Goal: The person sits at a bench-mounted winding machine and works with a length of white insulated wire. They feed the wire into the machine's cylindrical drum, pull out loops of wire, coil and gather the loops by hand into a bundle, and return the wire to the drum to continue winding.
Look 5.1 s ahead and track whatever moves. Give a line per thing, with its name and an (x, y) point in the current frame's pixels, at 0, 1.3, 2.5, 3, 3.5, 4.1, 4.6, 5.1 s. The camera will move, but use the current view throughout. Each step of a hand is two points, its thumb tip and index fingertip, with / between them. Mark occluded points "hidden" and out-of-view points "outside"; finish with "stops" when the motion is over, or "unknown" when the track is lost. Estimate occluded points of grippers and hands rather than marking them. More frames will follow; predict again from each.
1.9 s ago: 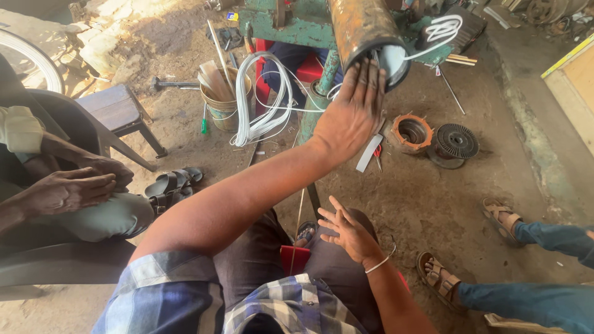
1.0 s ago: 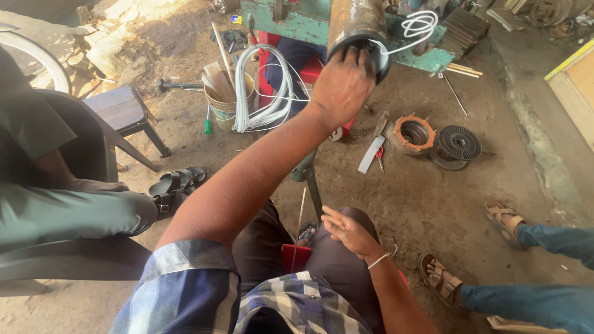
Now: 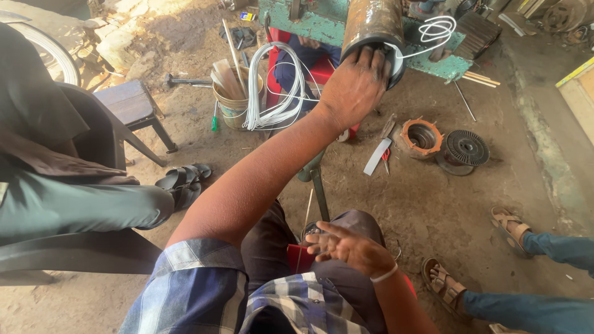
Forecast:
white wire coil: (273, 88) (273, 88) (273, 88) (272, 85) (262, 118) (333, 158) (426, 238) (321, 217)
white wire coil: (277, 86) (277, 86) (277, 86) (275, 83) (266, 111) (253, 115) (274, 88) (280, 98)
left hand: (379, 83)/(377, 60) (377, 85)/(373, 73) (301, 157)/(312, 134) (269, 35)/(270, 49) (270, 93)/(271, 103) (258, 63)/(253, 77) (269, 27)/(265, 29) (300, 200)/(309, 198)
right hand: (359, 248)/(319, 227) (358, 199)/(330, 191) (366, 205)/(338, 193) (361, 201)/(347, 193) (301, 167)/(311, 148) (382, 182)/(380, 184) (527, 251)/(489, 228) (349, 236)/(345, 229)

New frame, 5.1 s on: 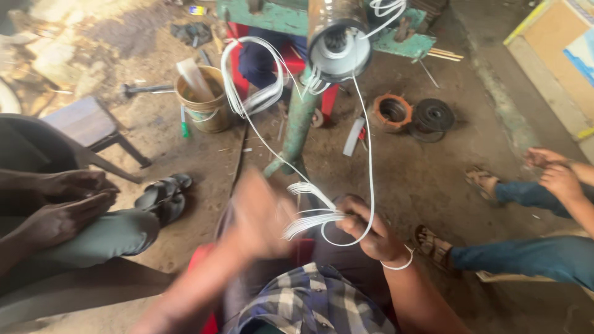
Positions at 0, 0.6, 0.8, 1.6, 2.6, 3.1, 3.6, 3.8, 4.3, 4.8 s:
white wire coil: (316, 209) (324, 193) (326, 199) (326, 210) (321, 201) (331, 191) (330, 207) (337, 191) (340, 187) (346, 188)
left hand: (294, 197)/(302, 194) (284, 198)/(278, 178) (298, 227)/(303, 204) (324, 206)/(339, 185) (313, 179)/(331, 157) (328, 184)/(335, 161) (319, 187)/(330, 170) (325, 183)/(329, 172) (331, 177)/(338, 164) (338, 178)/(344, 161)
right hand: (345, 222)/(340, 215) (368, 198)/(365, 214) (358, 187)/(355, 206) (351, 187)/(333, 190) (347, 181)/(331, 184) (357, 178)/(344, 187) (353, 177)/(340, 184) (362, 176)/(351, 184) (364, 174)/(355, 173) (360, 177)/(358, 167)

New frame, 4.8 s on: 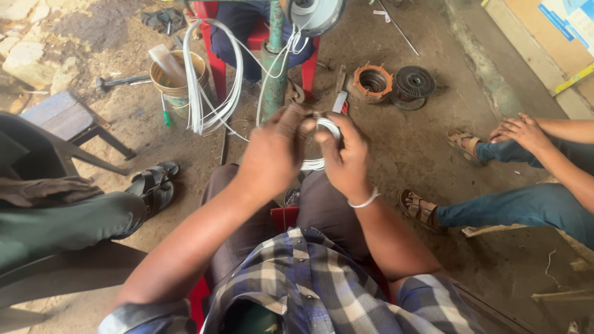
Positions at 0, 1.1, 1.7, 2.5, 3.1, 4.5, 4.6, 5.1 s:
white wire coil: (318, 146) (319, 149) (275, 125) (291, 129) (311, 152) (268, 154) (263, 156) (269, 148)
left hand: (304, 132)/(308, 114) (330, 146)/(339, 111) (263, 99)/(257, 41) (275, 89)/(254, 47) (340, 128)/(331, 121) (325, 145)/(318, 137) (327, 144)/(320, 139) (308, 127)/(303, 127)
right hand: (328, 132)/(327, 124) (349, 108)/(344, 107) (310, 156)/(308, 141) (323, 169)/(327, 152) (358, 153)/(348, 127) (313, 150)/(312, 147) (313, 152)/(310, 147) (302, 145)/(296, 148)

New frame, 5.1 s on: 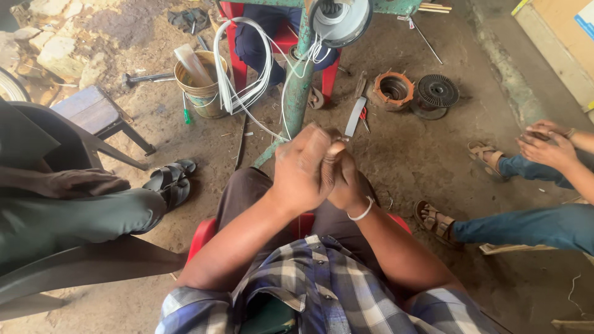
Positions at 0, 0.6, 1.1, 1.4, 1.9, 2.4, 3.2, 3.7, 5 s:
white wire coil: (293, 156) (301, 145) (285, 144) (316, 141) (307, 162) (308, 153) (319, 143) (319, 137) (339, 147)
left hand: (337, 138)/(331, 138) (285, 114)/(285, 113) (260, 98)/(261, 100) (305, 116)/(311, 114) (292, 145)/(299, 152) (324, 143)/(321, 147) (311, 154)/(312, 158) (306, 165)/(307, 173) (289, 185)/(288, 166)
right hand: (325, 154)/(318, 156) (303, 150)/(298, 162) (300, 161)/(301, 174) (336, 143)/(325, 125) (337, 126)/(329, 136) (337, 131)/(327, 143) (350, 124)/(339, 132) (349, 102)/(339, 108) (394, 91)/(384, 106)

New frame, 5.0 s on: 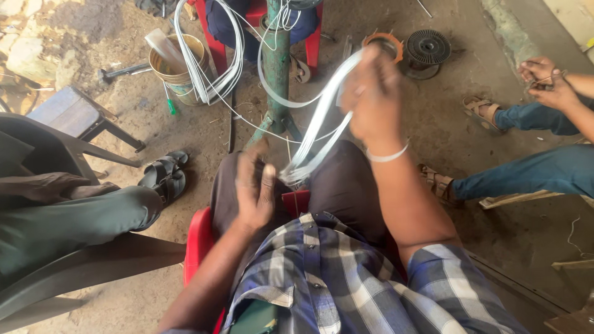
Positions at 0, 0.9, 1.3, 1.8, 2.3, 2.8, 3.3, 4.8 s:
white wire coil: (320, 121) (294, 131) (283, 135) (282, 129) (295, 133) (292, 150) (298, 131) (309, 109)
left hand: (274, 166)/(271, 147) (289, 96)/(280, 97) (273, 96)/(264, 99) (267, 79)/(268, 82) (259, 108)/(254, 99) (293, 111)/(306, 121) (296, 119)/(299, 124) (273, 170)/(271, 167)
right hand: (370, 52)/(363, 70) (292, 124)/(287, 132) (287, 138)/(288, 149) (302, 132)/(295, 109) (329, 86)/(318, 83) (324, 89)/(313, 95) (318, 100)/(308, 107) (361, 32)/(350, 51)

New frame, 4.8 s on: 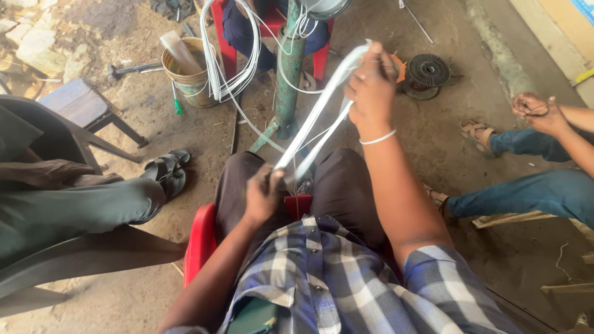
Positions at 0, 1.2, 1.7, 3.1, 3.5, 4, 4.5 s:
white wire coil: (322, 113) (321, 120) (320, 133) (325, 135) (325, 130) (322, 142) (333, 98)
left hand: (281, 170)/(279, 168) (295, 166)/(289, 154) (288, 184)/(288, 160) (279, 180)/(271, 155) (293, 185)/(268, 159) (328, 108)/(324, 112) (333, 94)/(330, 102)
right hand: (377, 45)/(365, 62) (397, 64)/(382, 69) (397, 82)/(384, 87) (403, 62)/(384, 85) (381, 96)/(361, 92) (344, 114)/(327, 107) (353, 107)/(337, 96)

